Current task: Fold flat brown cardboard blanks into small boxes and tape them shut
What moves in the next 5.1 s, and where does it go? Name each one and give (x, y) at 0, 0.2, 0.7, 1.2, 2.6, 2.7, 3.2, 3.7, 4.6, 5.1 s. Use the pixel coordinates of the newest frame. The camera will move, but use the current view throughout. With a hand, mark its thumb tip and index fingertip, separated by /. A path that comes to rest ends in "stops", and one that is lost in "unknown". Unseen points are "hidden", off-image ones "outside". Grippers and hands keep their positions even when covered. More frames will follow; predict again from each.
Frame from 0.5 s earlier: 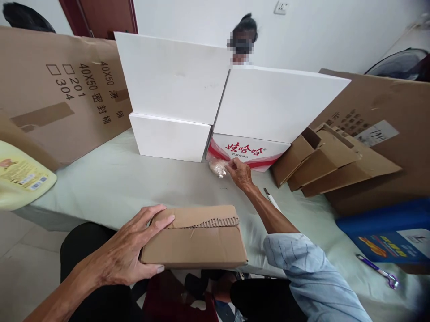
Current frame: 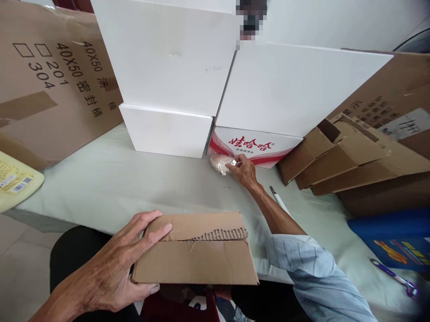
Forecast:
brown cardboard box with torn flap: (195, 249) (195, 248) (195, 251) (195, 252) (189, 286) (188, 290) (187, 304) (187, 285) (201, 271) (199, 249)
left hand: (147, 271)/(171, 225) (147, 270)/(171, 226) (147, 273)/(171, 227) (146, 273)/(171, 228) (141, 295)/(154, 254) (137, 301)/(157, 250) outside/(170, 247) (123, 315)/(165, 255) (160, 244)/(127, 211) (170, 214)/(141, 177)
right hand: (227, 164)/(233, 161) (227, 163)/(235, 155) (227, 162)/(225, 167) (227, 165)/(222, 159) (240, 306)/(242, 275) (237, 314)/(238, 289) outside outside/(211, 305) (257, 284)/(285, 245) (251, 278)/(239, 249)

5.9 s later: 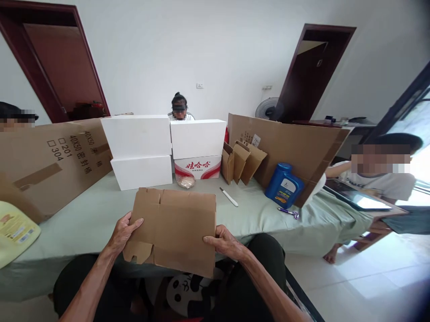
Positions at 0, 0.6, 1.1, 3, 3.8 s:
brown cardboard box with torn flap: (173, 230) (291, 167) (266, 160) (248, 162) (237, 163)
left hand: (145, 217)/(144, 213) (152, 226)/(147, 225) (151, 228)/(146, 228) stops
right hand: (205, 239)/(207, 248) (276, 196)/(279, 211) (263, 182)/(263, 189) (250, 176)/(249, 178) (236, 173)/(238, 174)

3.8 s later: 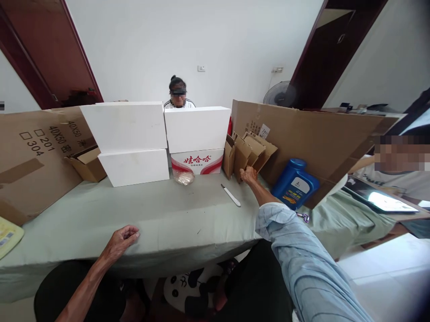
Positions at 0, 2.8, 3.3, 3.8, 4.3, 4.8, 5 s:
small brown cardboard box: (89, 165) hidden (82, 172) (85, 216) (91, 280) (97, 272) (122, 256)

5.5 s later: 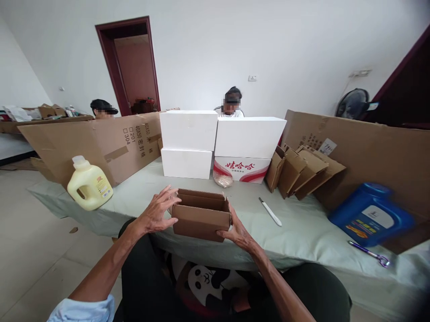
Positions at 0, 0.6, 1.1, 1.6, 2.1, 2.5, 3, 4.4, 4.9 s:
small brown cardboard box: (201, 216) (211, 215) (208, 215) (198, 209) (197, 210) (197, 210) (198, 209) (191, 216) (190, 218)
strip of clear tape: hidden hidden (209, 221) (200, 198) (198, 200) (199, 201) (199, 200) (198, 240) (281, 199)
left hand: (172, 218)/(180, 204) (172, 221)/(190, 212) (182, 231)/(183, 193) (181, 225)/(180, 194) (180, 223)/(185, 196) (180, 224)/(186, 195) (184, 224)/(190, 196) (177, 219)/(182, 198) (176, 220)/(179, 198)
right hand: (217, 230)/(223, 197) (229, 202)/(222, 209) (237, 198)/(226, 206) (210, 209)/(206, 192) (200, 201)/(201, 196) (204, 195)/(204, 200) (202, 197)/(199, 193) (203, 236)/(202, 236) (288, 193)/(288, 197)

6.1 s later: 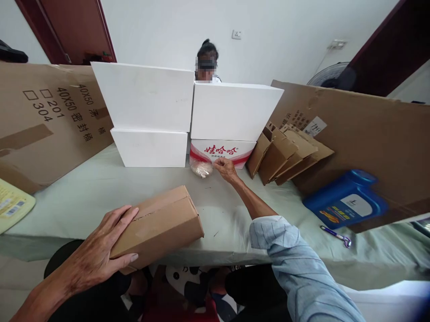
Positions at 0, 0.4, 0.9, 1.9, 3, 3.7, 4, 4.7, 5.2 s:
small brown cardboard box: (158, 227) (158, 226) (157, 227) (159, 227) (160, 249) (162, 255) (162, 260) (160, 261) (163, 255)
left hand: (133, 245)/(137, 208) (134, 246)/(138, 209) (133, 247)/(138, 209) (135, 241)/(139, 208) (116, 260)/(124, 232) (108, 238)/(107, 239) (113, 256)/(130, 250) (113, 289)/(141, 246) (105, 283)/(124, 242)
right hand: (212, 164)/(216, 166) (208, 165)/(212, 167) (209, 167)/(208, 164) (201, 172)/(203, 168) (195, 246)/(195, 236) (207, 268)/(211, 273) (207, 272)/(208, 276) (198, 280)/(180, 272) (202, 278)/(200, 247)

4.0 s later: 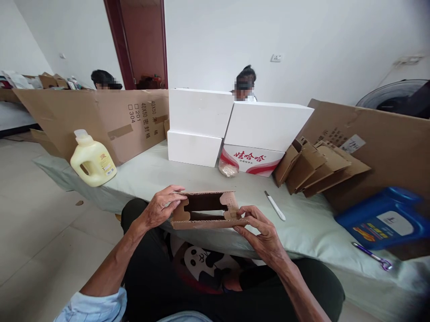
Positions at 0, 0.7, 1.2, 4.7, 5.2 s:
small brown cardboard box: (206, 210) (202, 215) (206, 209) (218, 205) (213, 205)
left hand: (179, 199)/(185, 202) (174, 222)/(190, 204) (168, 218)/(181, 198) unknown
right hand: (236, 223)/(236, 227) (227, 235)/(216, 223) (231, 228)/(233, 206) (238, 236)/(241, 247) (233, 239)/(235, 251)

